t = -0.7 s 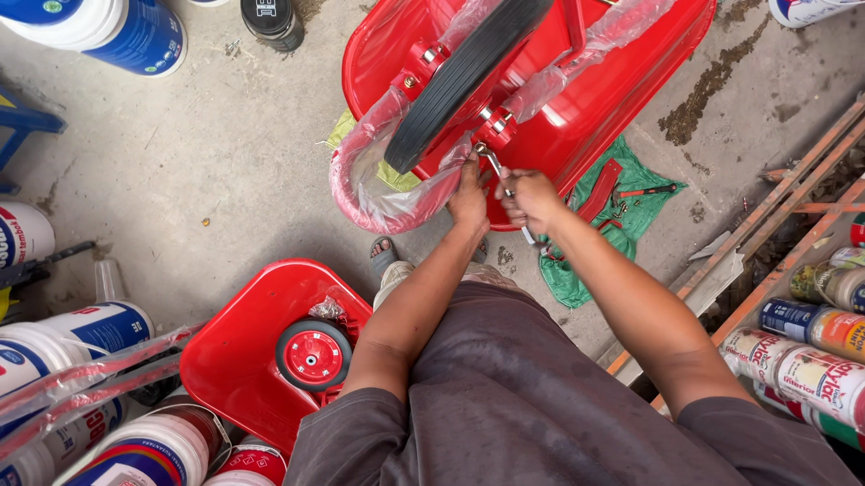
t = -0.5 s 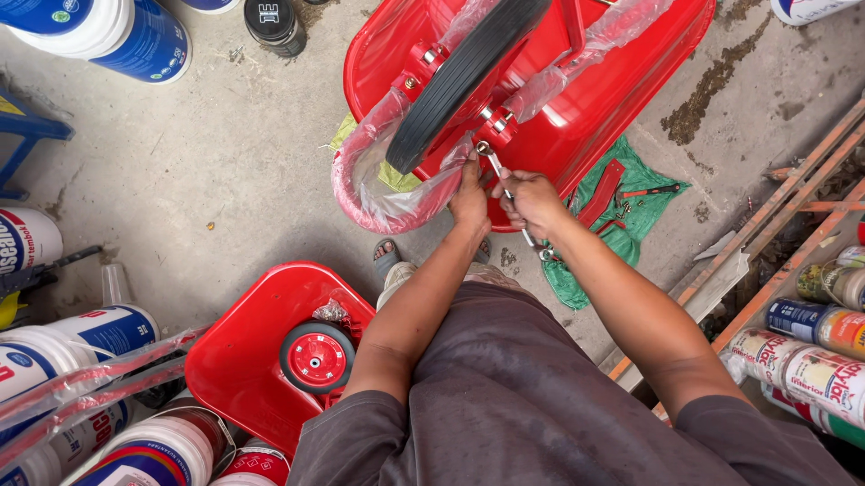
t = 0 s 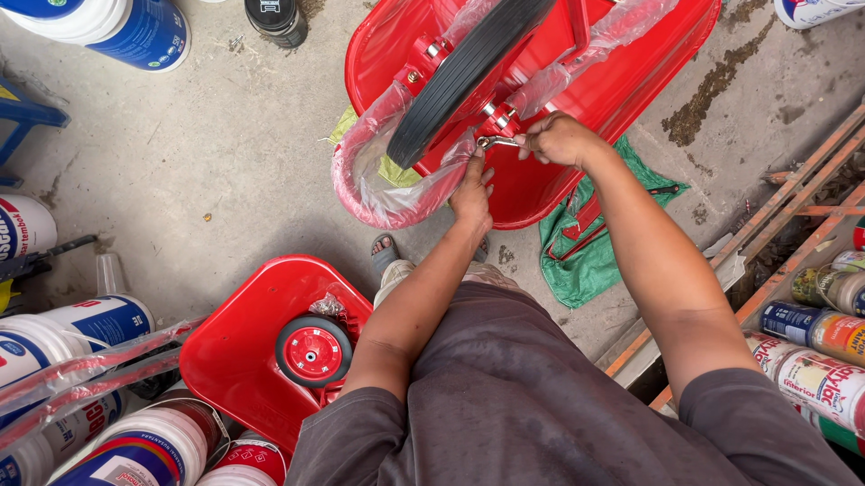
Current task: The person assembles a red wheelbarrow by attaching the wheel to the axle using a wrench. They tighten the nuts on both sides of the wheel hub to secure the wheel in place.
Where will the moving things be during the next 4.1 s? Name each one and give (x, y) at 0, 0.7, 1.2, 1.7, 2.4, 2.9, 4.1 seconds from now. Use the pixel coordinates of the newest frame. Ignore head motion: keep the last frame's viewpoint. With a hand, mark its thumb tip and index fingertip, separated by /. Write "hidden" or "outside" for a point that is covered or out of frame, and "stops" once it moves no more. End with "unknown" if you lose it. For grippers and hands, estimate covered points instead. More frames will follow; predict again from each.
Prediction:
silver wrench: (543, 146) (516, 198) (540, 143) (538, 154) (531, 168) (508, 198) (519, 189)
right hand: (514, 141)/(517, 154) (501, 167)/(497, 192) (516, 140)/(520, 153) (525, 147)/(525, 165) (514, 152)/(519, 174) (500, 164)/(494, 188) (504, 165)/(504, 189)

